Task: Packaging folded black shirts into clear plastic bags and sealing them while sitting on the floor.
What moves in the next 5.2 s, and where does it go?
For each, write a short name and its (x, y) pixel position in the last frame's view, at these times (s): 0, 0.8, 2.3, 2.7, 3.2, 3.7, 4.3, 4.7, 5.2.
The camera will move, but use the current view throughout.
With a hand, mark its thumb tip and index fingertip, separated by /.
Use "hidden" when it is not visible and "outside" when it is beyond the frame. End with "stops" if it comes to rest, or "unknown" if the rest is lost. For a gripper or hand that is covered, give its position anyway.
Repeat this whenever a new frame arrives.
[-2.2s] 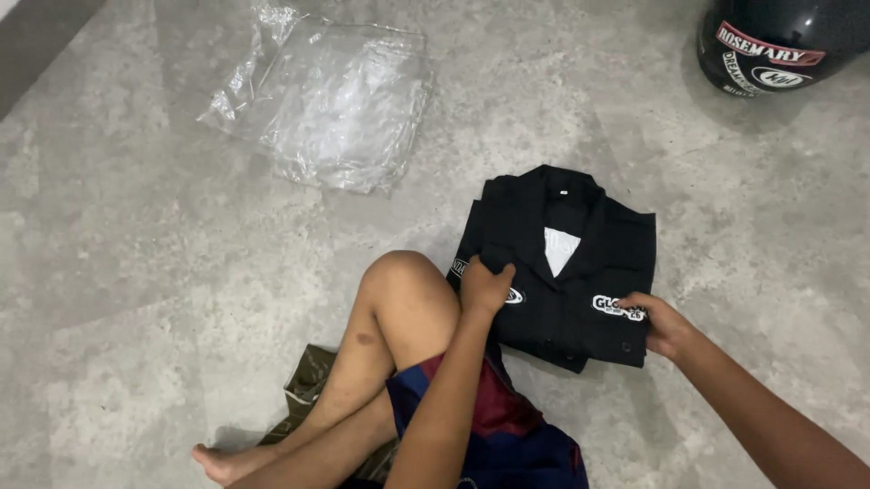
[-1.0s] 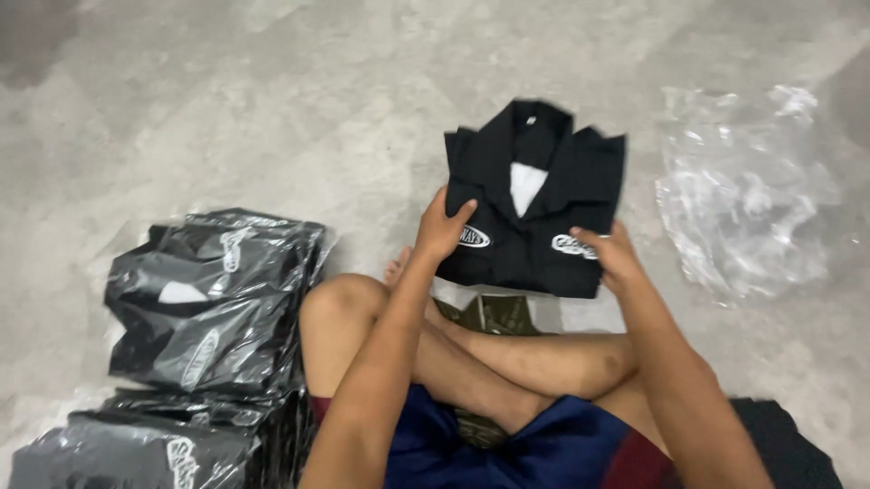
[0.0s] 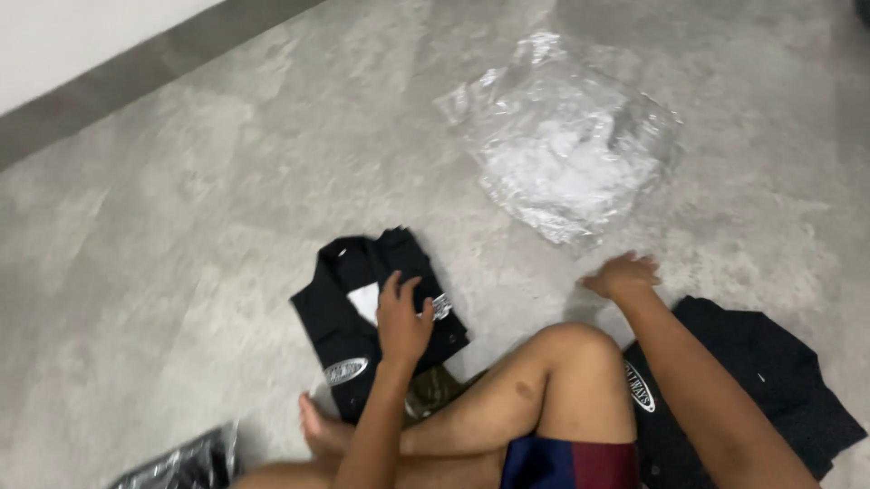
folded black collared shirt with white logos: (370, 315) (370, 315) (370, 315) (370, 315) (370, 315) (396, 306) (440, 269) (401, 299) (435, 275)
clear plastic bag: hidden (579, 125) (384, 271) (348, 298) (364, 295) (297, 299) (297, 299) (288, 300) (276, 300)
left hand: (429, 303)/(418, 280) (596, 208)/(600, 203) (377, 334)/(370, 327) (338, 345)/(337, 330) (298, 321)/(306, 321) (320, 322)/(289, 325) (326, 327)/(300, 313) (327, 338)/(309, 315) (323, 339)/(305, 318)
right hand: (579, 284)/(616, 273) (582, 281)/(635, 253) (416, 322)/(419, 322) (406, 349)/(412, 342) (445, 360)/(448, 351) (436, 296)/(464, 265) (479, 292)/(496, 293) (423, 323)/(411, 285) (431, 301)/(444, 267)

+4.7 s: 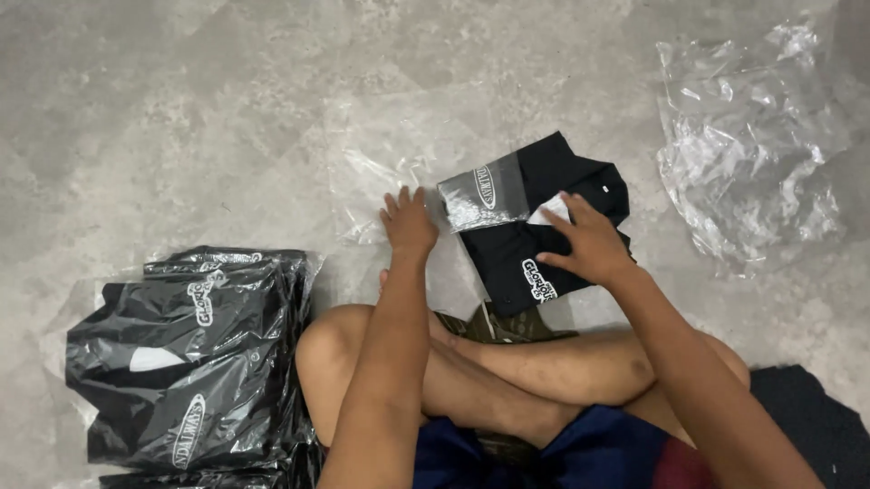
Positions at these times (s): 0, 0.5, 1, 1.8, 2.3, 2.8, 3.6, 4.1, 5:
folded black collared shirt with white logos: (538, 224) (574, 218) (575, 234) (585, 246) (616, 222) (612, 239) (580, 246) (570, 240) (566, 247)
clear plastic bag: (424, 166) (417, 159) (421, 151) (421, 151) (422, 156) (423, 164) (426, 166) (447, 137) (438, 127)
left hand: (429, 223)/(418, 192) (428, 222)/(417, 192) (502, 244)/(481, 253) (545, 231)/(533, 252) (512, 233)/(503, 207) (490, 218)/(484, 217) (501, 208)/(501, 202) (519, 213)/(520, 211) (477, 191)/(478, 188)
right hand: (541, 257)/(544, 215) (548, 240)/(571, 215) (567, 201)/(586, 159) (543, 270)/(565, 224) (608, 234)/(617, 195) (611, 248)/(608, 209) (561, 238)/(551, 205) (549, 227)/(546, 190) (560, 245)/(548, 221)

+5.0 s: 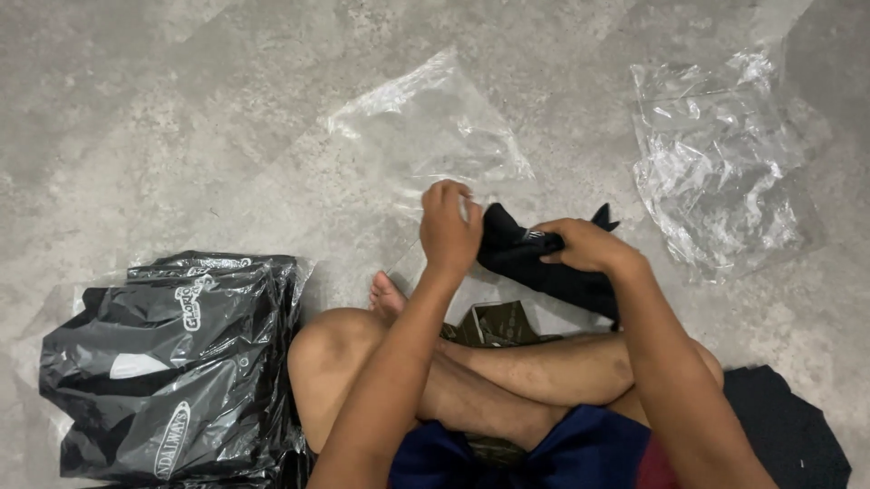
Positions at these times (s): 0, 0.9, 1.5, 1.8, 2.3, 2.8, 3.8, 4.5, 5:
folded black collared shirt with white logos: (551, 261) (542, 245) (521, 228) (513, 227) (498, 233) (493, 230) (484, 221) (496, 223) (517, 217)
clear plastic bag: (432, 143) (430, 151) (444, 156) (469, 171) (467, 178) (453, 179) (469, 175) (467, 179) (486, 178)
left hand: (468, 205)/(469, 202) (484, 201)/(485, 199) (508, 220)/(509, 219) (507, 239)/(500, 233) (443, 231)/(420, 238) (457, 241)/(403, 220) (528, 228)/(528, 215) (436, 214)/(395, 220) (472, 218)/(448, 233)
right hand: (544, 259)/(533, 235) (533, 223)/(533, 198) (510, 214)/(520, 181) (518, 252)/(523, 213) (548, 245)/(570, 250) (538, 251)/(546, 237) (524, 268)/(528, 248) (555, 249)/(540, 242) (556, 252)/(546, 244)

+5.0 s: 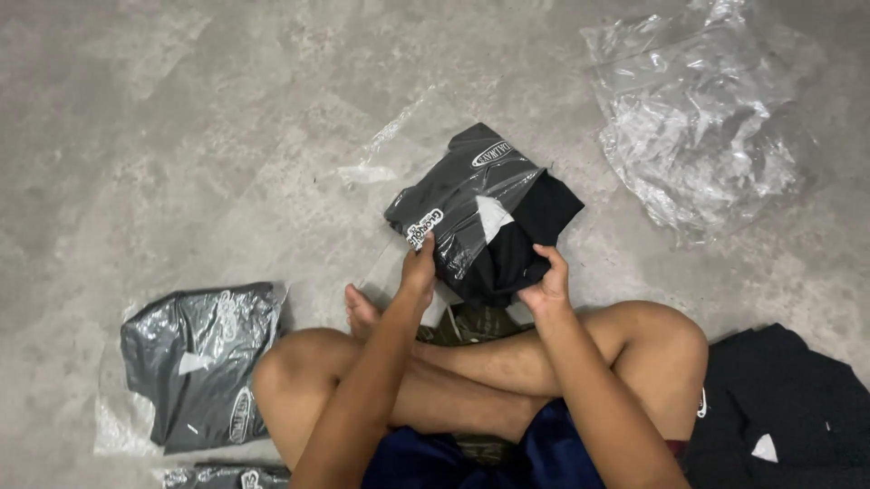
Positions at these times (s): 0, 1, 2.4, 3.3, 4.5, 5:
folded black collared shirt with white logos: (485, 215) (494, 187) (492, 166) (484, 176) (449, 182) (465, 199)
clear plastic bag: (446, 183) (461, 144) (460, 142) (452, 149) (444, 161) (449, 178)
left hand: (434, 228)/(423, 244) (442, 208)/(449, 219) (447, 223)/(444, 223) (471, 207)/(455, 209) (531, 189)/(528, 187) (416, 223)/(396, 232)
right hand: (532, 242)/(525, 235) (535, 232)/(517, 227) (475, 243)/(522, 216) (493, 234)/(523, 216) (483, 234)/(495, 212) (509, 222)/(499, 222)

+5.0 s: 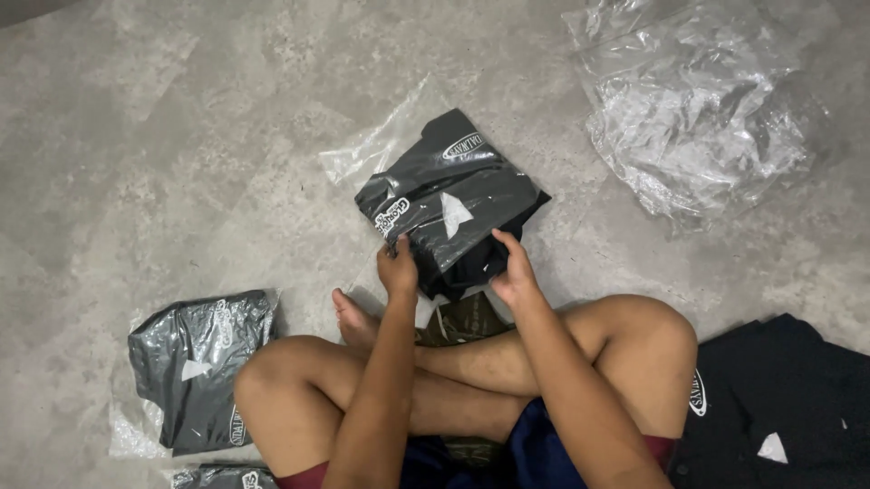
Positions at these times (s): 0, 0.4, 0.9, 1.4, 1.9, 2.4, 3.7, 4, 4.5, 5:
folded black collared shirt with white logos: (453, 204) (464, 204) (453, 203) (450, 203) (461, 202) (453, 199) (471, 159) (431, 192) (421, 200) (429, 187)
clear plastic bag: (435, 183) (455, 191) (441, 192) (446, 197) (460, 200) (456, 198) (474, 162) (433, 198) (425, 207) (432, 195)
left hand: (405, 230)/(389, 240) (425, 237)/(416, 251) (505, 241)/(479, 204) (537, 247)/(543, 231) (429, 247)/(425, 264) (538, 276)/(522, 225) (423, 300)/(421, 295) (363, 252)/(358, 238) (450, 273)/(453, 243) (456, 282)/(468, 255)
right hand: (495, 225)/(488, 225) (509, 224)/(496, 223) (495, 229)/(492, 229) (509, 228)/(501, 231) (510, 231)/(499, 231) (500, 227)/(499, 230) (478, 207)/(510, 190) (459, 275)/(432, 238) (509, 248)/(501, 226) (502, 265)/(497, 254)

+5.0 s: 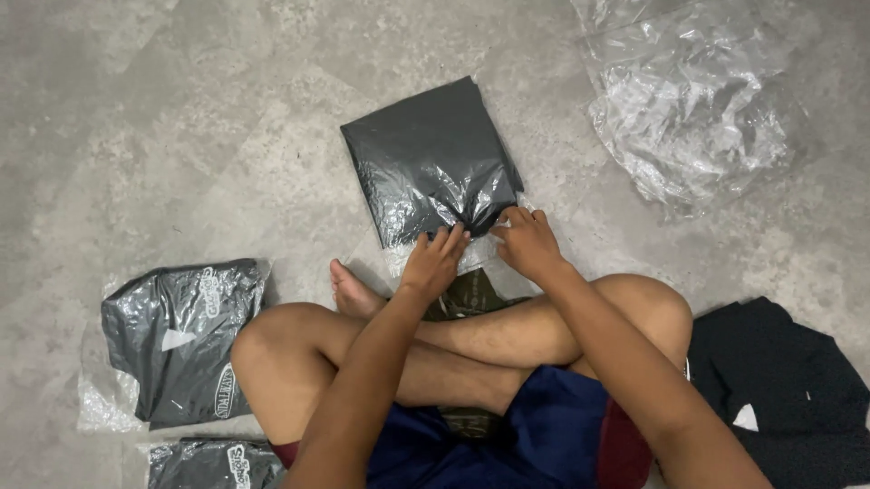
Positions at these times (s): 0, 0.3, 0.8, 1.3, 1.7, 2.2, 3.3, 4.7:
left hand: (451, 262)/(464, 235) (458, 269)/(463, 235) (461, 275)/(464, 234) (459, 266)/(461, 234) (457, 244)/(453, 241) (453, 241)/(452, 237) (446, 246)/(447, 229) (422, 246)/(423, 246)
right hand: (500, 246)/(494, 235) (488, 269)/(490, 259) (484, 261)/(488, 258) (478, 249)/(481, 244) (474, 242)/(480, 237) (474, 233)/(478, 231) (471, 225)/(475, 220) (485, 244)/(487, 233)

